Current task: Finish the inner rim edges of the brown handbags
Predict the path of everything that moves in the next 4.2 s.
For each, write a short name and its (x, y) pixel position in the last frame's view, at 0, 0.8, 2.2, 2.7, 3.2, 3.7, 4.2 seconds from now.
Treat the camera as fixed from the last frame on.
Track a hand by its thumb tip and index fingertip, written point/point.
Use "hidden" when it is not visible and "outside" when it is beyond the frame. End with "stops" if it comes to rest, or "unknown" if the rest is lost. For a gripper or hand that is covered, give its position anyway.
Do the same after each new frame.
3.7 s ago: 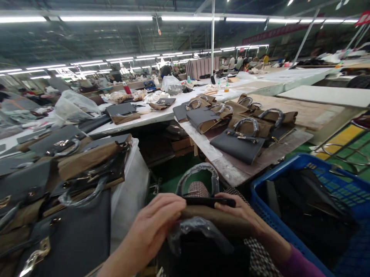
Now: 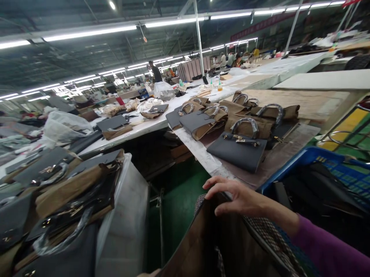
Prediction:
brown and black handbag: (217, 246) (187, 270) (178, 268) (186, 257) (178, 268) (182, 272) (187, 266)
right hand: (217, 217)/(208, 201) (195, 219)/(201, 218) (192, 212)/(197, 214) (194, 211)/(201, 212) (193, 212)/(199, 216) (192, 214)/(199, 219) (192, 216)/(197, 221)

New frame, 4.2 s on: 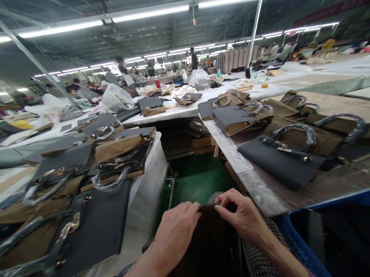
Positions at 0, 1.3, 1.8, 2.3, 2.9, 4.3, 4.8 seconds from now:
brown and black handbag: (208, 246) (209, 243) (202, 248) (202, 246) (200, 243) (202, 242) (210, 234)
left hand: (196, 213)/(199, 216) (209, 210)/(203, 216) (183, 225)/(176, 238) (219, 214)/(208, 214) (211, 218)/(209, 220) (210, 215)/(212, 209) (208, 201)/(205, 201)
right hand: (219, 205)/(225, 212) (221, 209)/(228, 216) (221, 212)/(228, 219) (222, 217)/(229, 224) (222, 218)/(228, 224) (220, 212)/(226, 218) (228, 220)/(228, 190)

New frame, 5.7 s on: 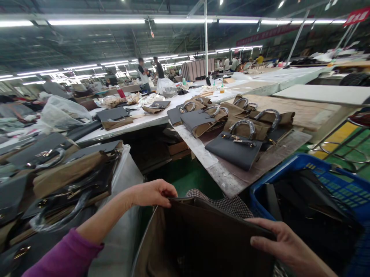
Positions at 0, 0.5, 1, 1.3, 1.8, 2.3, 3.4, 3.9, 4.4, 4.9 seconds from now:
brown and black handbag: (205, 242) (208, 241) (213, 238) (213, 235) (217, 237) (217, 240) (216, 248) (221, 251) (208, 238) (204, 235)
left hand: (171, 207)/(178, 204) (198, 214)/(204, 202) (210, 202)/(206, 204) (211, 200)/(208, 202) (210, 200)/(206, 201) (211, 203)/(216, 196) (213, 207)/(217, 211) (217, 208)/(220, 212) (204, 214)/(208, 193) (197, 204)/(200, 205)
right hand: (255, 242)/(241, 225) (256, 245)/(244, 232) (259, 237)/(248, 228) (260, 233)/(249, 227) (260, 234)/(252, 229) (260, 238)/(252, 234) unknown

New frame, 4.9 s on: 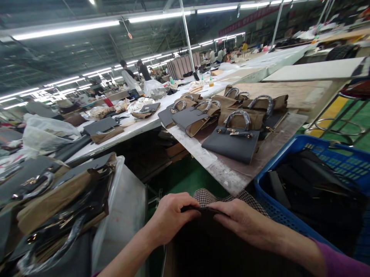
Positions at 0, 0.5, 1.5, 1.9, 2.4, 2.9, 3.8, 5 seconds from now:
brown and black handbag: (211, 250) (214, 251) (211, 250) (214, 244) (213, 243) (213, 243) (218, 244) (216, 254)
left hand: (199, 214)/(202, 214) (199, 211)/(202, 216) (193, 214)/(193, 219) (199, 213)/(198, 210) (202, 210)/(201, 215) (200, 208)/(204, 209) (205, 207)/(206, 208) (204, 221)/(206, 208)
right hand: (217, 218)/(206, 221) (211, 215)/(207, 219) (209, 211)/(219, 222) (217, 215)/(212, 213) (217, 204)/(218, 209) (213, 205)/(219, 218) (217, 207)/(229, 215) (217, 221)/(216, 227)

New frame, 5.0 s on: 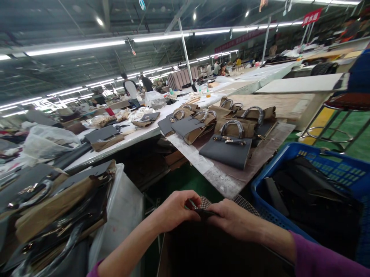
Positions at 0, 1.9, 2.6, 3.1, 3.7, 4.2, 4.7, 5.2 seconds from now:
brown and black handbag: (211, 252) (213, 241) (200, 261) (208, 251) (206, 246) (192, 241) (187, 249) (187, 253)
left hand: (201, 221)/(203, 209) (192, 223)/(194, 226) (189, 228)/(190, 229) (195, 221)/(196, 227) (194, 231)/(202, 232) (169, 241)/(173, 233) (160, 247)/(161, 245) (159, 246)/(160, 244)

